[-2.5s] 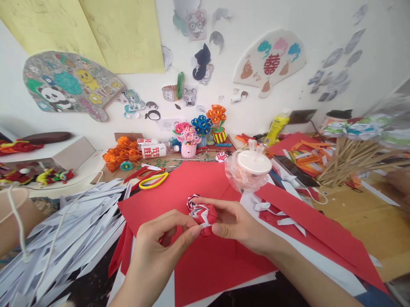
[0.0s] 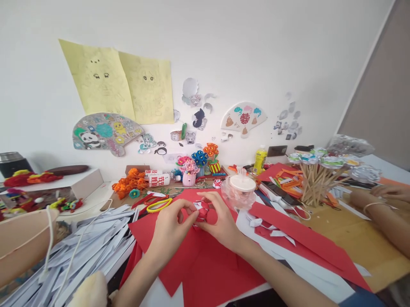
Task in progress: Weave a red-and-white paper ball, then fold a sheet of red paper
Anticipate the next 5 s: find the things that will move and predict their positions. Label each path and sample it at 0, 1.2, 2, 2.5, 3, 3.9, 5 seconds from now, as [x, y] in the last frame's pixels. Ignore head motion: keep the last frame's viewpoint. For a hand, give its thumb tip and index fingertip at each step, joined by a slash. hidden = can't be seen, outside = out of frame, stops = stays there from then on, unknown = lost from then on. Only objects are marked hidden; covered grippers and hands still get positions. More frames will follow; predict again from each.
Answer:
right hand: [197, 219]/[198, 195] [197, 220]/[195, 205] [198, 220]/[196, 206] [200, 217]/[197, 204] [200, 220]/[196, 204] [198, 222]/[194, 207] [197, 225]/[198, 201]

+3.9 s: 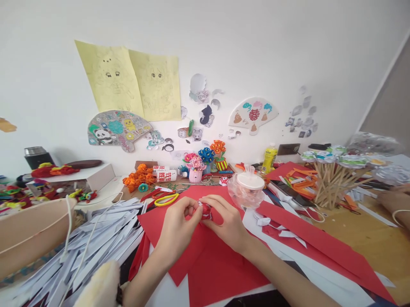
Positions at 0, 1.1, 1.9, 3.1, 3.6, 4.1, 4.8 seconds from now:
left hand: [204, 207]/[200, 216] [199, 209]/[198, 213] [194, 212]/[198, 216] [204, 211]/[202, 219] [201, 211]/[200, 219] [199, 206]/[200, 214] [203, 211]/[203, 216]

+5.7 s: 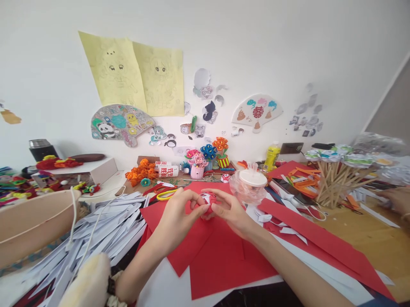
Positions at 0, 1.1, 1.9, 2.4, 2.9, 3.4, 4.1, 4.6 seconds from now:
right hand: [212, 205]/[204, 192] [208, 213]/[207, 191] [208, 214]/[207, 191] [213, 207]/[208, 185] stops

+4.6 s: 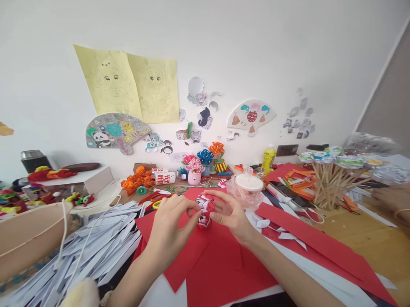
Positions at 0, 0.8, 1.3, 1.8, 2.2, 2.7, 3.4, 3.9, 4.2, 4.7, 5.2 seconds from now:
left hand: [196, 211]/[198, 215] [194, 211]/[197, 214] [198, 209]/[199, 213] [203, 207]/[201, 214] [197, 211]/[199, 217] [194, 204]/[194, 210] [196, 211]/[197, 214] [199, 217]/[203, 223] [199, 219]/[202, 225] [201, 214]/[203, 220] [193, 210]/[197, 214]
right hand: [209, 216]/[206, 193] [207, 218]/[206, 195] [209, 212]/[208, 194] [211, 212]/[207, 194] [210, 214]/[205, 196] [210, 212]/[206, 195] [211, 211]/[205, 194] [205, 215]/[200, 201] [205, 216]/[200, 201] [206, 212]/[202, 197] [208, 214]/[202, 195]

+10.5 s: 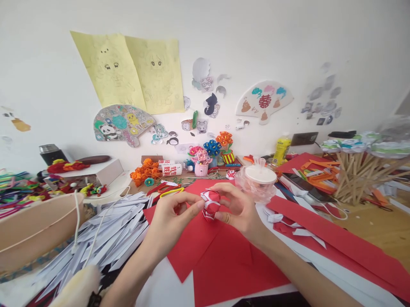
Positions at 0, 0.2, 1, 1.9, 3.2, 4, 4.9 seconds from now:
left hand: [205, 202]/[205, 209] [205, 203]/[204, 214] [211, 206]/[207, 211] [203, 202]/[203, 206] [205, 205]/[207, 210] [206, 211]/[209, 218] [202, 203]/[202, 209]
right hand: [215, 216]/[214, 191] [217, 216]/[213, 192] [215, 216]/[211, 194] [221, 210]/[216, 189] [222, 214]/[213, 193] [220, 216]/[212, 195] [227, 209]/[217, 189]

